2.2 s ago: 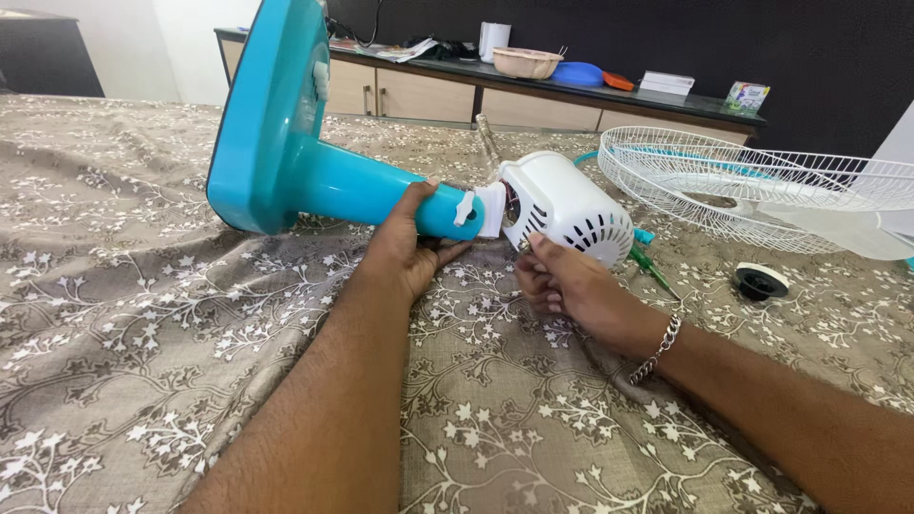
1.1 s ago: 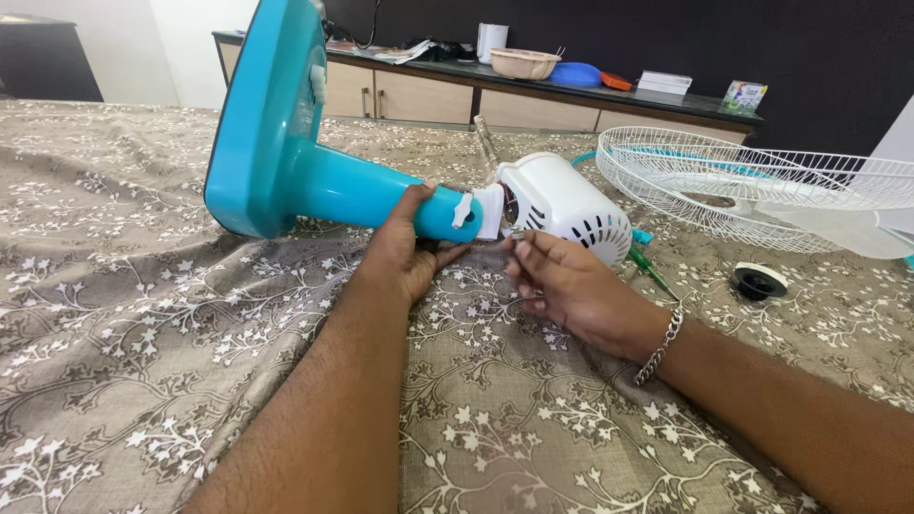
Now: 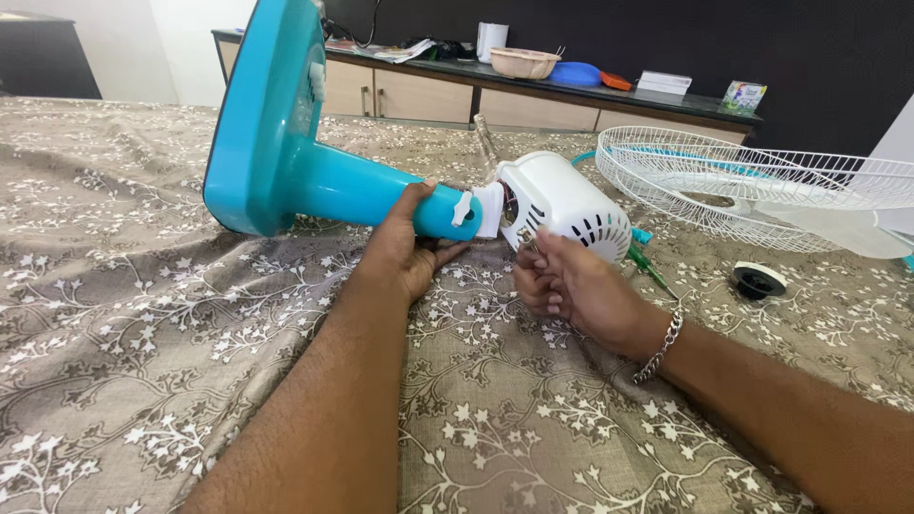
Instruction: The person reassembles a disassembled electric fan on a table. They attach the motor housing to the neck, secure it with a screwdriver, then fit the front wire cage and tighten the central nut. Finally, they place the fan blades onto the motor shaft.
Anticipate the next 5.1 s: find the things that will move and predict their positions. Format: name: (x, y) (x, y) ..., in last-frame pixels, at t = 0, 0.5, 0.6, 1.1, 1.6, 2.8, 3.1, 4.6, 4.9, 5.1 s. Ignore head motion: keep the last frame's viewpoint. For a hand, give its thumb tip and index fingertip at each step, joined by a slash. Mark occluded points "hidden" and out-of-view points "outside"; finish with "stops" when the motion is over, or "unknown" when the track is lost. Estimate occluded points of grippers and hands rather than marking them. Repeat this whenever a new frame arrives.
small metal bolt: (528, 244) (526, 249) (521, 248) (509, 251) (512, 247) (505, 278) (500, 270) (499, 289) stops
right hand: (533, 225)/(535, 275) (543, 221)/(541, 287) (531, 238)/(542, 299) (521, 252)/(519, 283) (532, 253)/(524, 248) (505, 292)/(497, 284) (508, 276)/(504, 271) (505, 295)/(520, 316) (503, 293)/(519, 312) (501, 302)/(518, 304)

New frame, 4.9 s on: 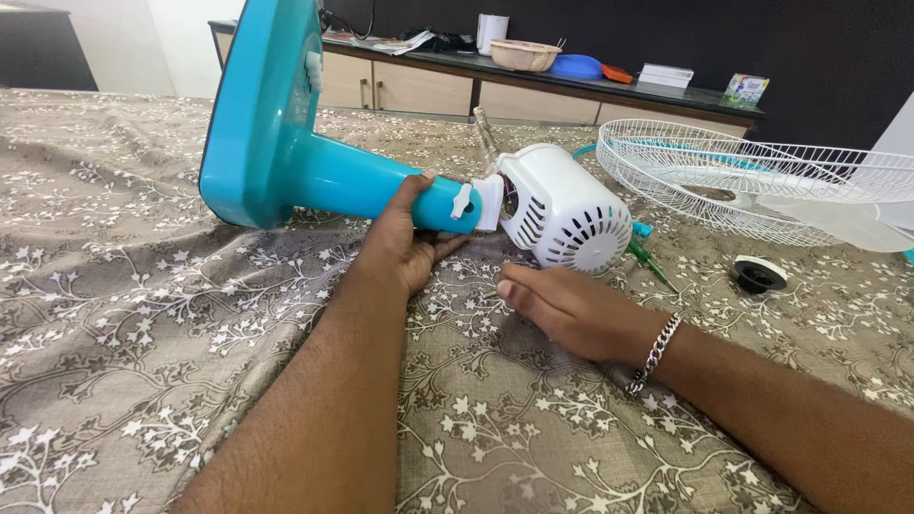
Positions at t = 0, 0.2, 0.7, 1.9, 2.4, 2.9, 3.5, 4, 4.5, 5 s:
small metal bolt: (500, 281) (501, 286) (557, 215) (634, 184) (638, 180) (642, 177) (651, 173) (629, 182) (602, 192) (666, 191)
right hand: (505, 287)/(522, 306) (503, 295)/(520, 298) (578, 208)/(565, 255) (627, 188)/(629, 215) (649, 164)/(642, 213) (636, 181)/(640, 214) (642, 173)/(650, 213) (661, 163)/(671, 216) (604, 207)/(613, 225) (665, 199)/(683, 241)

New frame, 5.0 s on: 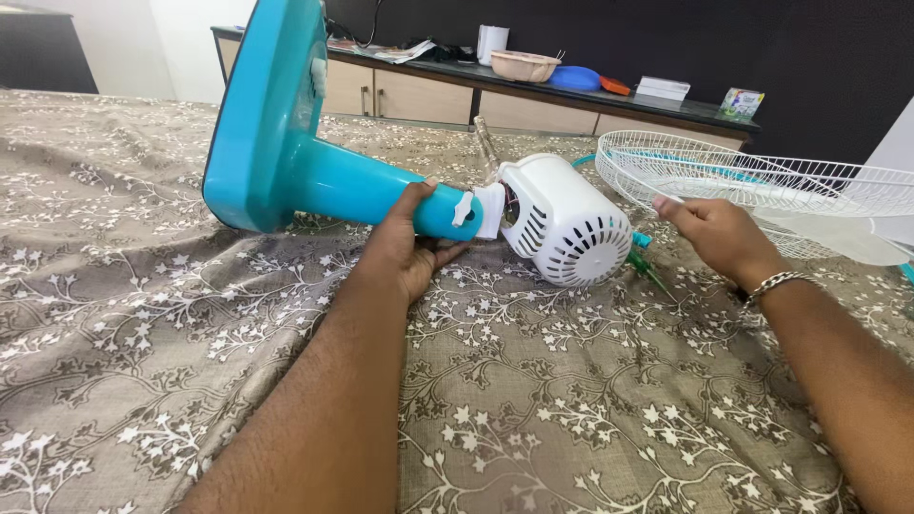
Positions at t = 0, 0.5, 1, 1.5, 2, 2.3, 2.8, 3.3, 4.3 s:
small metal bolt: (663, 197) (655, 184) (647, 170) (637, 153) (505, 202) (488, 211) (475, 216) (478, 213) (490, 175)
right hand: (661, 205)/(679, 247) (657, 245)/(672, 272) (684, 217)/(686, 247) (647, 157)/(639, 155) (534, 201)/(512, 194) (508, 203)/(498, 205) (492, 209)/(486, 209) (491, 211)/(489, 206) (506, 178)/(506, 175)

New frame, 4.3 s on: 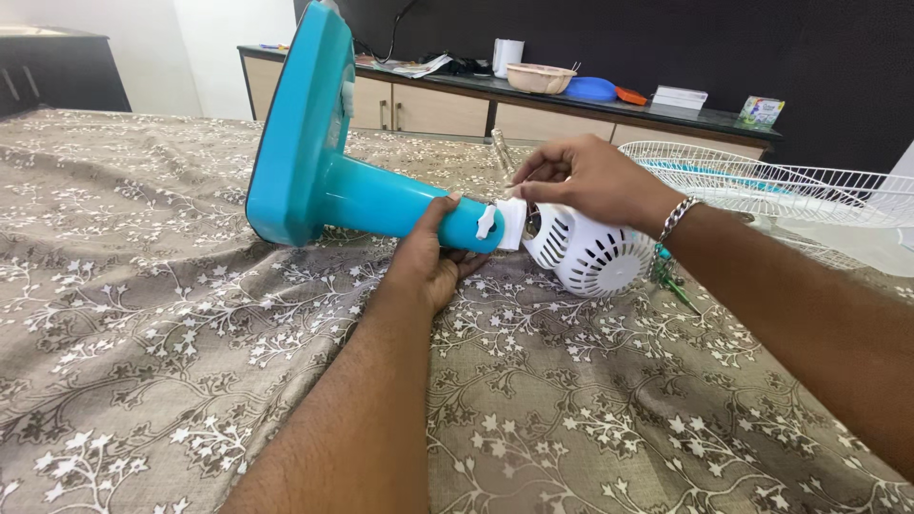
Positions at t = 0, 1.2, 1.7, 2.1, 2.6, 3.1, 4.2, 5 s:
teal table fan body with white motor housing: (397, 203) (397, 208) (401, 203) (398, 207) (400, 205) (399, 201) (406, 201) (419, 200)
small metal bolt: (510, 190) (541, 154) (509, 242) (559, 126) (494, 175) hidden hidden hidden
left hand: (453, 196)/(460, 210) (456, 202)/(463, 212) (457, 197)/(460, 209) (457, 198)/(463, 206) (455, 198)/(461, 206) (454, 194)/(457, 201) (455, 189)/(455, 197) (481, 187)/(451, 187)
right hand: (527, 193)/(525, 189) (559, 140)/(549, 137) (528, 239)/(506, 238) (567, 106)/(558, 112) (498, 162)/(491, 165) (479, 206)/(475, 218) (475, 198)/(459, 199) (468, 172)/(464, 178)

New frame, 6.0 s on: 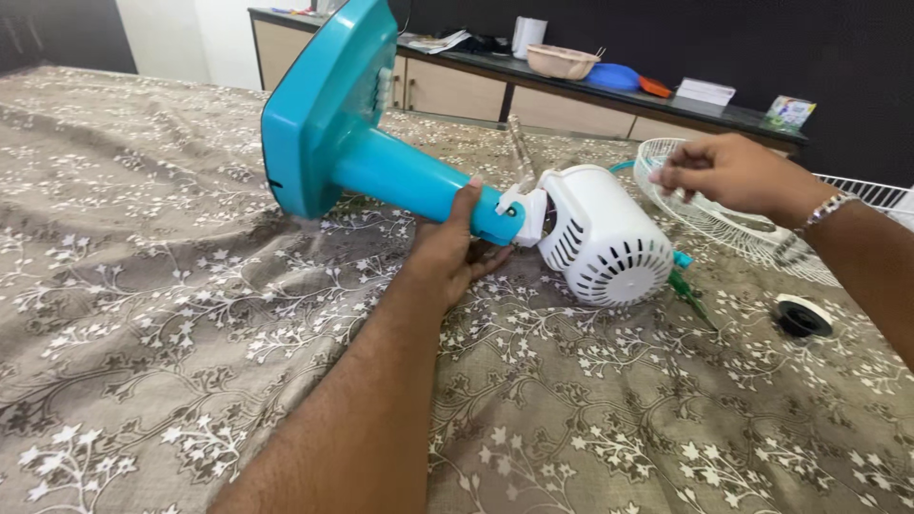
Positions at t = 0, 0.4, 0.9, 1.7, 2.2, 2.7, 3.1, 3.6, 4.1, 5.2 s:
left hand: (478, 183)/(467, 197) (488, 198)/(466, 197) (481, 199)/(483, 202) (487, 198)/(484, 199) (490, 199)/(484, 198) (489, 198)/(488, 200) (488, 199)/(477, 199) (491, 200)/(478, 199) stops
right hand: (654, 178)/(655, 181) (693, 292)/(678, 281) (695, 244)/(699, 248) (536, 205)/(538, 175) (526, 204)/(533, 180) (523, 209)/(526, 187) (523, 211)/(529, 195) (517, 214)/(528, 198) (522, 216)/(529, 196) (519, 222)/(531, 195)

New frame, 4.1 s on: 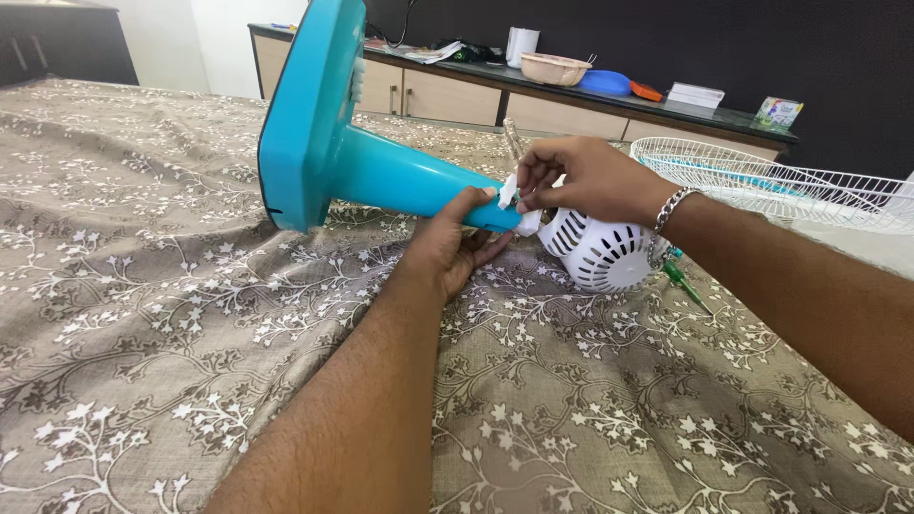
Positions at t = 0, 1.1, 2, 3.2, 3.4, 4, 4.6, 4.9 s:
right hand: (520, 210)/(528, 190) (518, 216)/(529, 190) (523, 207)/(534, 199) (525, 207)/(538, 193) (521, 206)/(538, 196) (522, 203)/(538, 198) (525, 196)/(539, 192) (550, 148)/(555, 147)

